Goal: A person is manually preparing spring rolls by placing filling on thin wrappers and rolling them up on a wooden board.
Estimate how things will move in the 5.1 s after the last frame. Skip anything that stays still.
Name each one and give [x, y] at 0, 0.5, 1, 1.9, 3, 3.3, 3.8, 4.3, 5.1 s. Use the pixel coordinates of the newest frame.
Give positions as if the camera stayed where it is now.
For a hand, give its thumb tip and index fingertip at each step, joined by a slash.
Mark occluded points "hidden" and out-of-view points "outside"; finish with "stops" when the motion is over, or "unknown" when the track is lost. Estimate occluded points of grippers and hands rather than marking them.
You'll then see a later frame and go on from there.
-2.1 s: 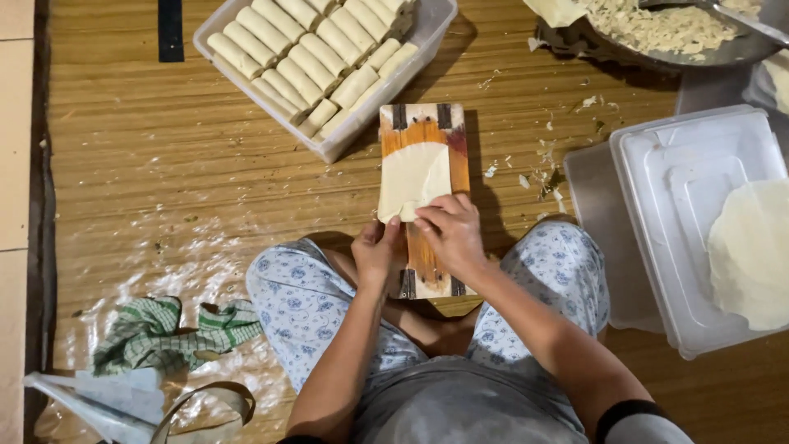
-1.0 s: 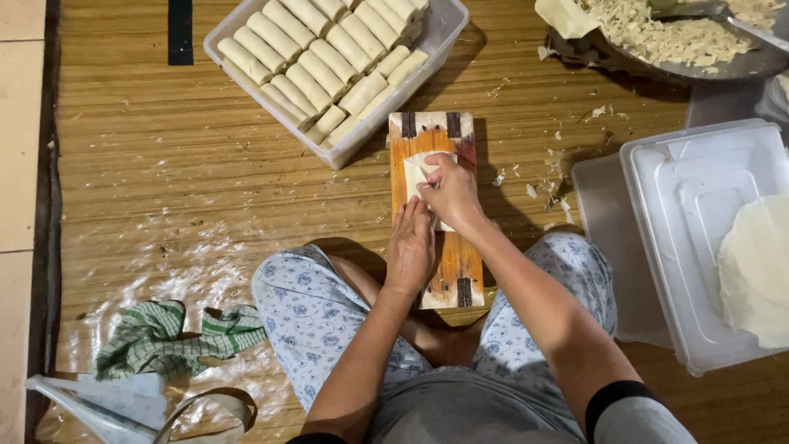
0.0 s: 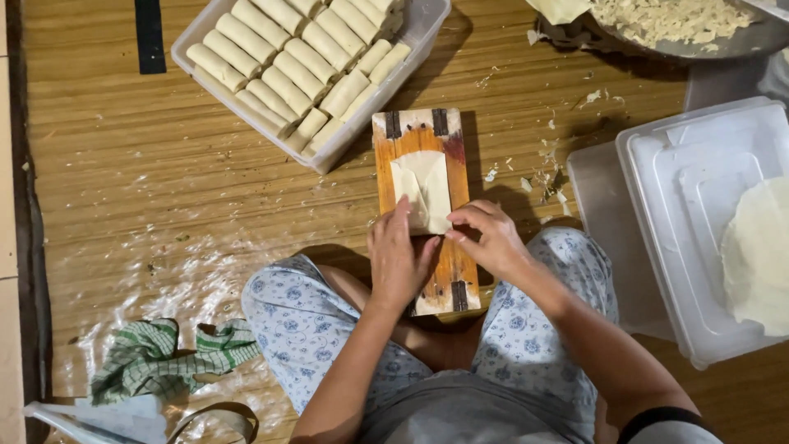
pale spring roll wrapper with filling: [422, 195] [416, 186] [414, 188] [419, 193] [420, 177] [423, 178] [425, 164] [420, 147] [416, 168]
left hand: [438, 238]/[412, 199] [433, 229]/[427, 212] [399, 190]/[398, 171] [419, 229]/[413, 224] [419, 212]/[413, 181] [413, 202]/[407, 187] [415, 190]/[418, 167] [405, 149]/[399, 143] [407, 166]/[403, 160]
right hand: [450, 229]/[448, 218] [416, 184]/[422, 182] [420, 181]/[422, 180] [442, 212]/[443, 203] [434, 212]/[437, 193] [441, 201]/[441, 191] [435, 173]/[439, 165] [434, 150]/[437, 144] [431, 171]/[432, 162]

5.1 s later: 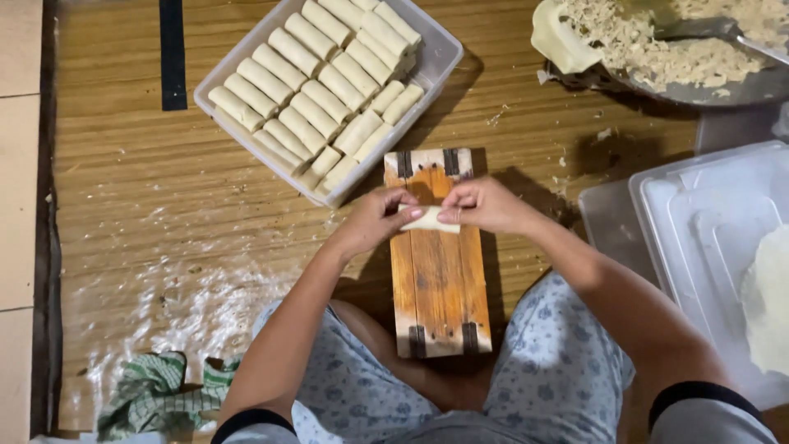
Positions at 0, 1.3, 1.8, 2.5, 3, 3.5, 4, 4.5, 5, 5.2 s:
pale spring roll wrapper with filling: [429, 218] [414, 244] [350, 159] [382, 34] stops
left hand: [420, 216]/[416, 208] [370, 207]/[374, 193] [384, 217]/[387, 209] [375, 214]/[379, 203] [379, 209]/[384, 201] [371, 212]/[374, 206] [374, 209]/[374, 204] [378, 204]/[379, 200] [371, 218]/[372, 214] [363, 232]/[363, 226]
right hand: [443, 218]/[445, 208] [421, 247]/[415, 234] [353, 156]/[348, 147] [375, 58]/[382, 34] [378, 53]/[371, 54] [390, 129]/[388, 121] [602, 145]/[603, 140] [586, 145]/[587, 145] [518, 180]/[523, 185] [595, 243]/[597, 233]

